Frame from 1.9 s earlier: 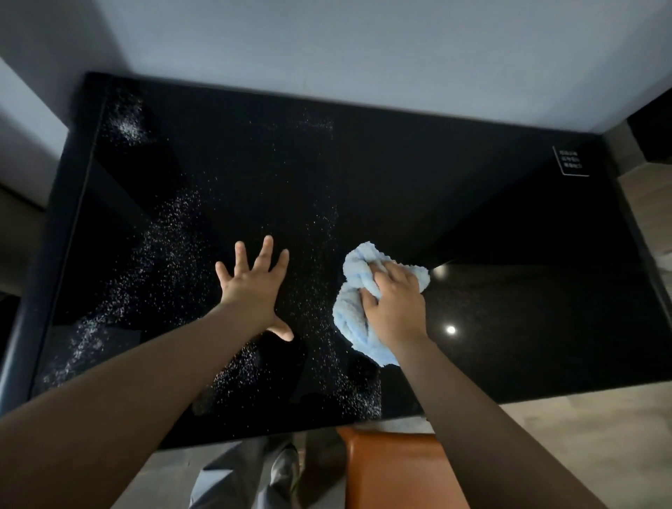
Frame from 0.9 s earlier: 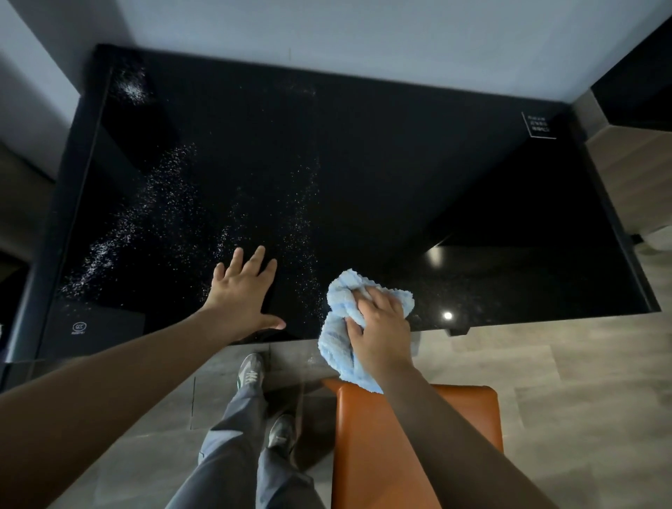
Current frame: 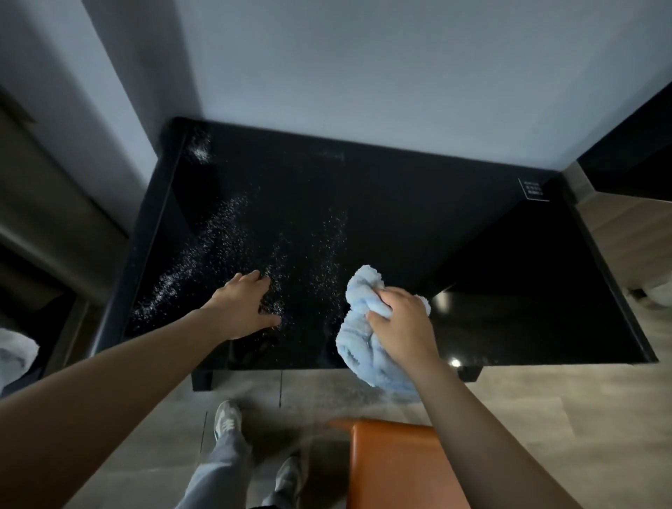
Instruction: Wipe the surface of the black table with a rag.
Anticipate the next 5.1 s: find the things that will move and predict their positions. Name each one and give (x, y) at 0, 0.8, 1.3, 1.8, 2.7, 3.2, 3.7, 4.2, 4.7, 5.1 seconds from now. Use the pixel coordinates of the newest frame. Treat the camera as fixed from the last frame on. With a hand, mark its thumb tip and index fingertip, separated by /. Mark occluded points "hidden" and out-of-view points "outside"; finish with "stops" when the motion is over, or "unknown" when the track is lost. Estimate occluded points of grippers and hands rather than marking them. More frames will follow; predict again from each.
light blue rag: (372, 325) (348, 199) (361, 160) (348, 151) (347, 161) (348, 180) (349, 199) (349, 233) (347, 262) (349, 284)
left hand: (282, 318)/(267, 272) (268, 233)/(256, 194) (289, 210)/(272, 168) (287, 222)/(271, 175) (287, 222)/(271, 175) (287, 222)/(271, 176) (288, 220)/(271, 177) (282, 275)/(273, 226) (273, 304)/(268, 243) (275, 297)/(269, 242)
right hand: (376, 310)/(373, 309) (347, 180)/(347, 179) (358, 142)/(357, 141) (345, 141)/(348, 123) (334, 151)/(340, 150) (336, 172)/(341, 164) (336, 193)/(342, 182) (335, 228)/(342, 214) (335, 254)/(343, 241) (336, 278)/(343, 262)

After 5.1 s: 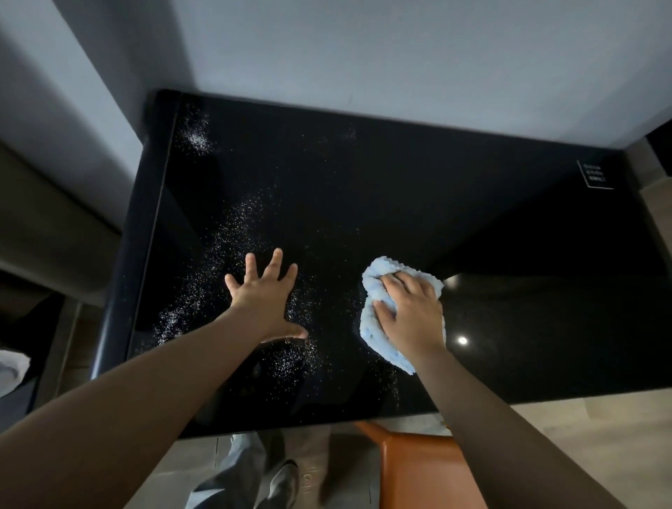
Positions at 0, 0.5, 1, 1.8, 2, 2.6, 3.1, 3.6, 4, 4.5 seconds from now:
light blue rag: (394, 311) (397, 370) (398, 419) (402, 332) (394, 287) (370, 158) (356, 127) (353, 137) (354, 151) (357, 179)
left hand: (308, 336)/(294, 261) (308, 325)/(295, 260) (308, 326)/(295, 261) (303, 331)/(291, 266) (295, 297)/(285, 248) (286, 224)/(260, 167) (284, 231)/(262, 163) stops
right hand: (378, 304)/(385, 282) (381, 366)/(386, 337) (386, 420)/(389, 385) (409, 315)/(404, 283) (398, 269)/(396, 239) (370, 138)/(364, 123) (354, 106)/(349, 95) (350, 113)/(343, 112) (347, 133)/(345, 129) (348, 163)/(346, 152)

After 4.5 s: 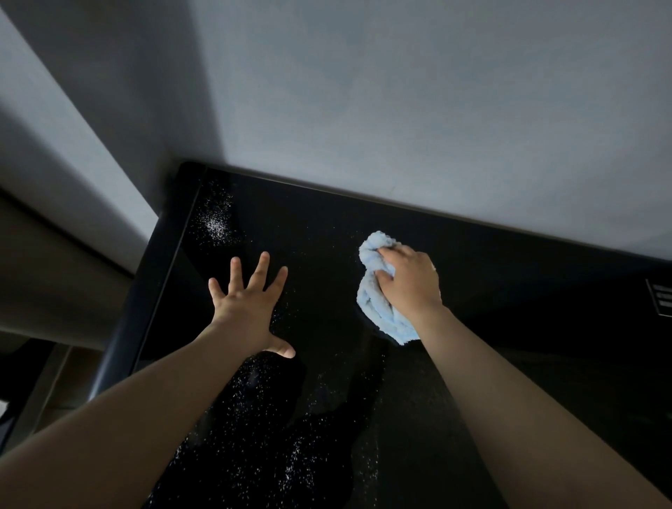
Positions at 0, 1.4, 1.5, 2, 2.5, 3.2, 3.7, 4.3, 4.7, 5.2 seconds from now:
light blue rag: (388, 288) (377, 423) (375, 438) (371, 491) outside outside outside outside (378, 382) (374, 255)
left hand: (296, 357)/(282, 265) (256, 480)/(252, 358) (255, 480)/(253, 356) (254, 479)/(254, 356) outside/(245, 399) outside/(225, 465) outside/(224, 466) outside/(217, 436) (242, 417)/(223, 341) (273, 354)/(240, 271)
right hand: (381, 269)/(380, 252) (372, 405)/(373, 373) (372, 419)/(372, 385) (367, 472)/(369, 432) outside/(363, 504) outside outside (381, 493)/(385, 445) (378, 356)/(377, 326) (371, 232)/(368, 213)

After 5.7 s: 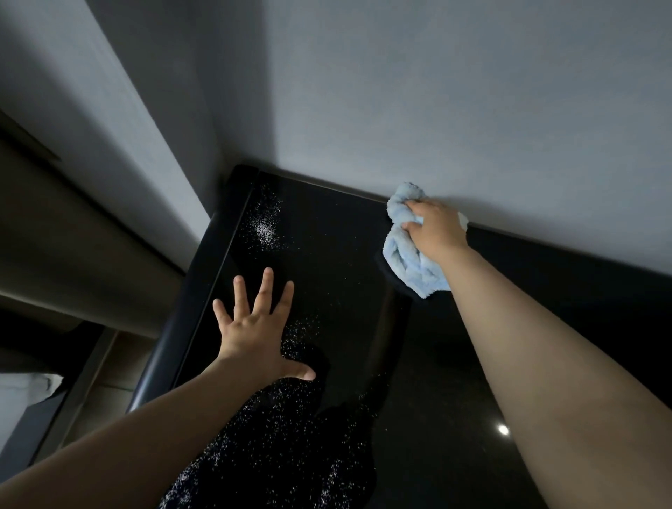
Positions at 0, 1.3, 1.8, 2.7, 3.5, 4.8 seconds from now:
light blue rag: (416, 241) (407, 312) (402, 348) (391, 433) outside outside
left hand: (317, 376)/(287, 278) (316, 376)/(288, 279) (311, 419)/(282, 320) (275, 487)/(251, 362) (275, 488)/(252, 363) outside/(236, 471)
right hand: (413, 217)/(408, 209) (397, 295)/(395, 270) (392, 332)/(390, 302) (382, 415)/(381, 377) outside/(367, 466) outside

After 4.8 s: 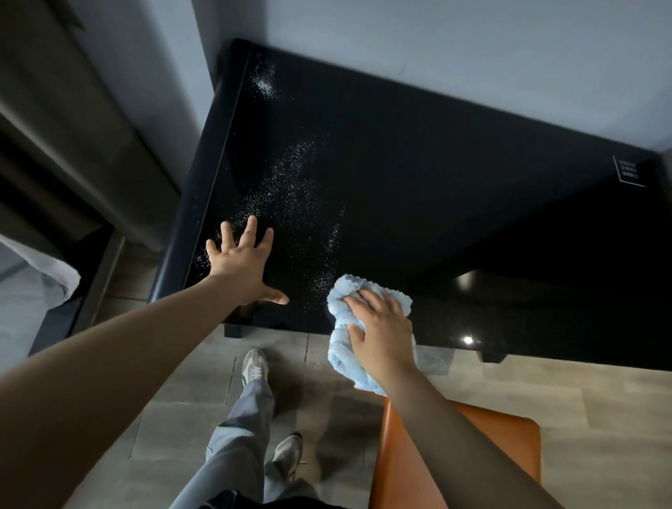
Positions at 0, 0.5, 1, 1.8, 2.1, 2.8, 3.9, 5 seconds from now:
light blue rag: (361, 332) (362, 388) (379, 270) (374, 135) (368, 100) (360, 100) (356, 153) (350, 211)
left hand: (290, 301)/(269, 226) (288, 303)/(269, 227) (285, 271)/(262, 222) (297, 195)/(268, 134) (297, 197)/(266, 138) (298, 196)/(268, 135) (297, 197)/(269, 136) (275, 266)/(244, 192)
right hand: (353, 323)/(346, 293) (358, 369)/(347, 342) (383, 251)/(375, 230) (373, 113)/(365, 102) (367, 76)/(362, 65) (353, 82)/(350, 83) (346, 144)/(341, 127) (340, 202)/(335, 182)

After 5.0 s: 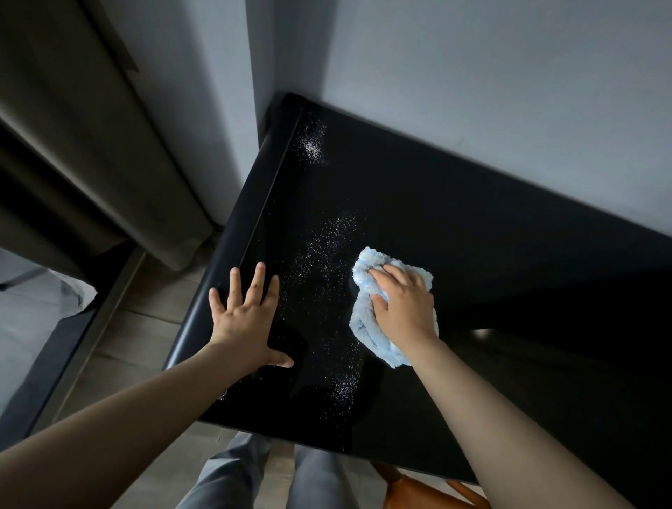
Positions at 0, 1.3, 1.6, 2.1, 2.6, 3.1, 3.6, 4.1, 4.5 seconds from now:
light blue rag: (384, 305) (365, 404) (362, 426) (351, 468) outside (347, 431) (389, 262) (391, 165) (381, 155)
left hand: (295, 364)/(274, 273) (282, 413)/(255, 323) (274, 427)/(243, 334) (272, 428)/(244, 333) (252, 428)/(236, 342) (213, 379)/(209, 320) (267, 264)/(258, 214) (293, 238)/(278, 178) (294, 237)/(281, 176)
right hand: (376, 294)/(373, 268) (354, 392)/(350, 358) (350, 414)/(346, 378) (341, 460)/(336, 421) (335, 503)/(338, 460) (355, 409)/(364, 374) (398, 238)/(404, 217) (398, 141)/(395, 129) (383, 133)/(381, 130)

